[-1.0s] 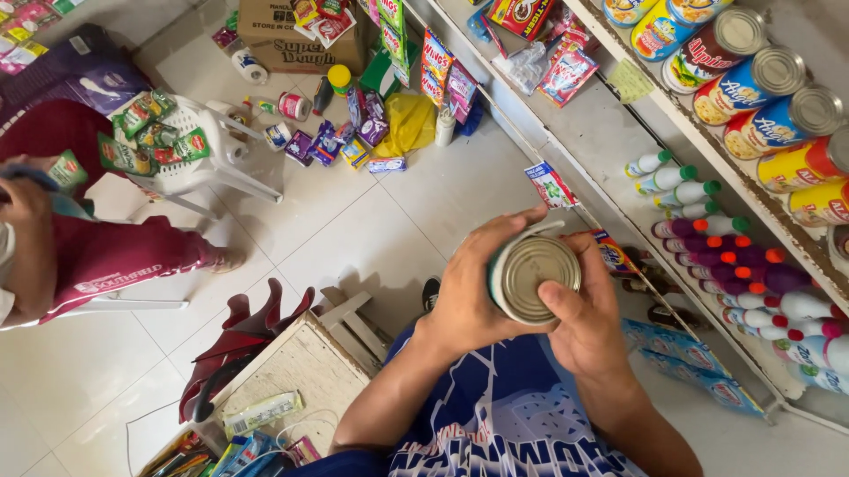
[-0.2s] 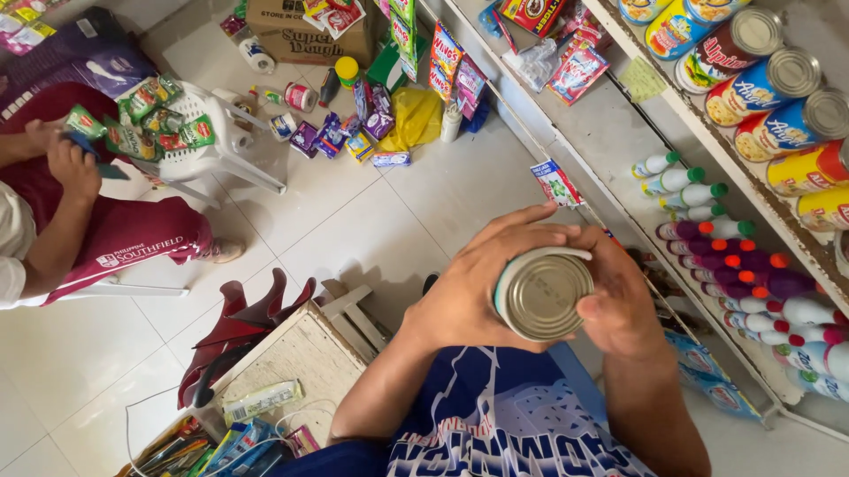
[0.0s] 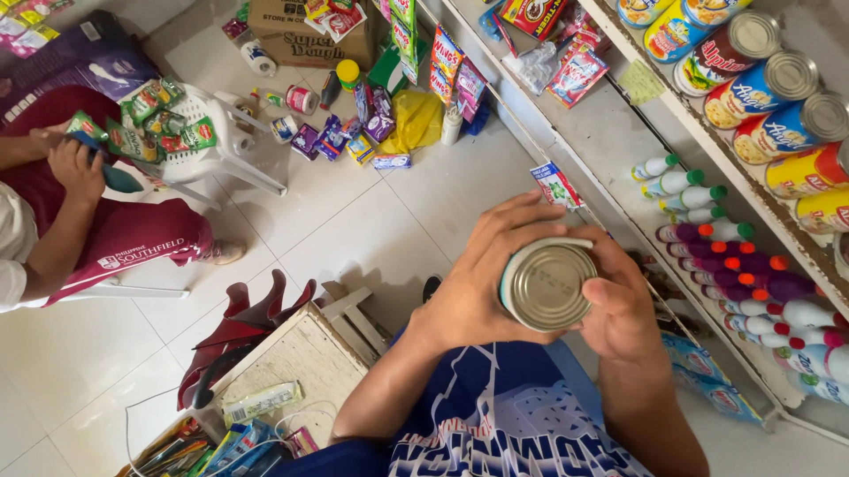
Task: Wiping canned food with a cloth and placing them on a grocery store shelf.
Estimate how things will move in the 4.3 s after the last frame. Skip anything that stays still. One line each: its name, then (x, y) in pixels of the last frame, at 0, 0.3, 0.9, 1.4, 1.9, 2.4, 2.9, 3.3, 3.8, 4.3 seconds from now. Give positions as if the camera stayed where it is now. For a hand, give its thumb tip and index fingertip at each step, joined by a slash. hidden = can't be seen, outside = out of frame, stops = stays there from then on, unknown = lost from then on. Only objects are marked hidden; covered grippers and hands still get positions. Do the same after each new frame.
metal food can: (549, 284) (557, 298) (515, 283) (516, 287) (519, 260) (538, 234) (557, 226) (537, 251) (524, 250) (539, 249)
grey and teal wiping cloth: (508, 272) (509, 284) (470, 255) (471, 271) (471, 286) (478, 257) (487, 250) (471, 255) (462, 250) (474, 252)
left hand: (576, 337)/(562, 224) (570, 348)/(570, 241) (544, 344)/(535, 232) (548, 346)/(535, 238) (543, 327)/(497, 203) (462, 293)/(488, 183) (481, 285)/(504, 184) (478, 286)/(495, 180) (464, 286)/(483, 183) (473, 294)/(492, 189)
right hand: (587, 286)/(562, 244) (601, 278)/(556, 246) (535, 336)/(535, 259) (523, 340)/(547, 252) (512, 314)/(560, 242) (511, 274)/(569, 212) (519, 276)/(571, 217) (507, 295)/(557, 230) (515, 295)/(575, 251) (514, 294)/(584, 225)

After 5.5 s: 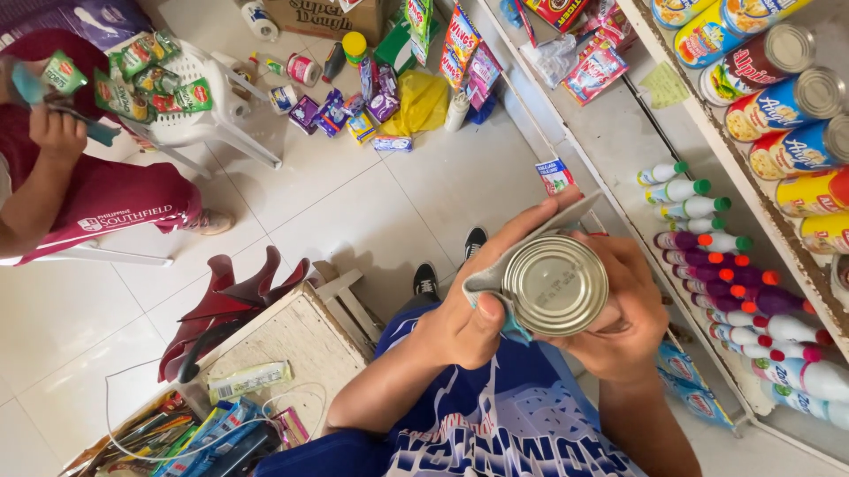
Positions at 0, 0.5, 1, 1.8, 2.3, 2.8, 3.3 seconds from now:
metal food can: (554, 286) (591, 247) (545, 278) (552, 290) (545, 268) (546, 253) (557, 244)
grey and teal wiping cloth: (501, 268) (526, 250) (500, 264) (507, 288) (494, 262) (492, 253) (511, 246)
left hand: (496, 296)/(553, 205) (511, 283)/(553, 187) (483, 287)/(532, 194) (482, 319)/(558, 231) (477, 293)/(520, 186) (467, 292)/(506, 179) (517, 291)/(530, 180)
right hand: (526, 331)/(574, 246) (547, 288)/(627, 230) (525, 308)/(585, 242) (524, 319)/(599, 265) (516, 304)/(599, 252) (520, 286)/(587, 224) (526, 289)/(583, 216)

